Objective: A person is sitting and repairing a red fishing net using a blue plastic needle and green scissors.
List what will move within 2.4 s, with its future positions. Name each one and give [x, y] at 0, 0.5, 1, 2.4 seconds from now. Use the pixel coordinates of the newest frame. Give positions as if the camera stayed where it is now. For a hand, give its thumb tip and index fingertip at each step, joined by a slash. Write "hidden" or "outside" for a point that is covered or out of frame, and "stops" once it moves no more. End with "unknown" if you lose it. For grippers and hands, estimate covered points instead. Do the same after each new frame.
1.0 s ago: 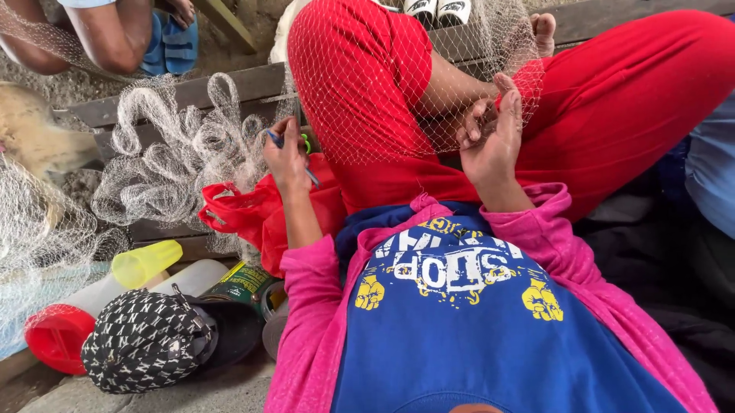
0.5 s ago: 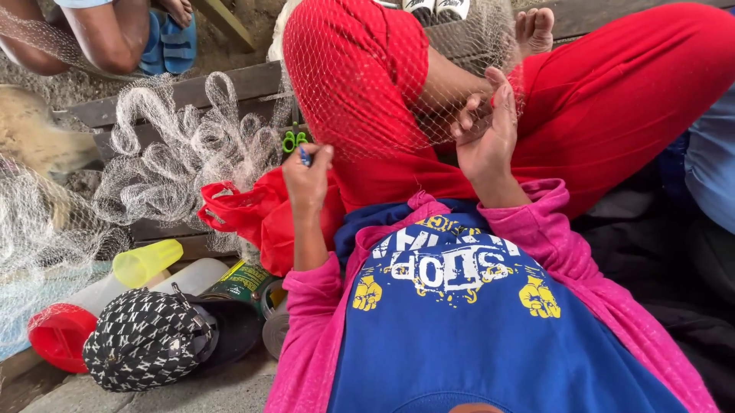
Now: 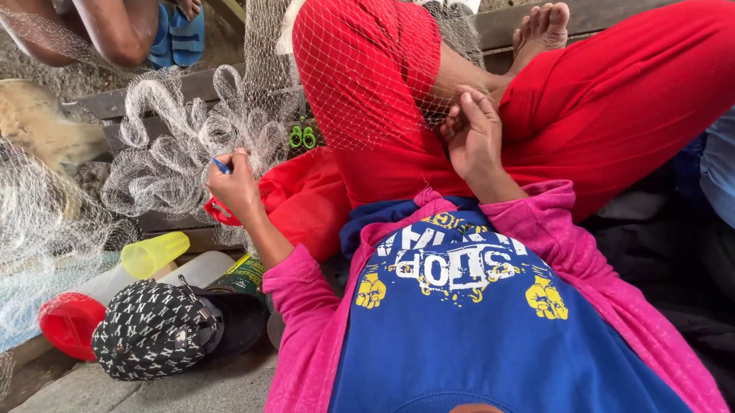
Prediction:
white mesh fishing net: [350, 92] [372, 86] [368, 95] [370, 104]
blue plastic netting needle: [222, 166] [255, 169] [294, 171] [245, 167]
left hand: [244, 150]/[244, 157] [374, 142]/[361, 124] [312, 166]/[314, 166] [251, 162]/[256, 160]
right hand: [465, 95]/[460, 89] [438, 109]/[437, 102] [473, 55]/[447, 49] [487, 75]/[473, 69]

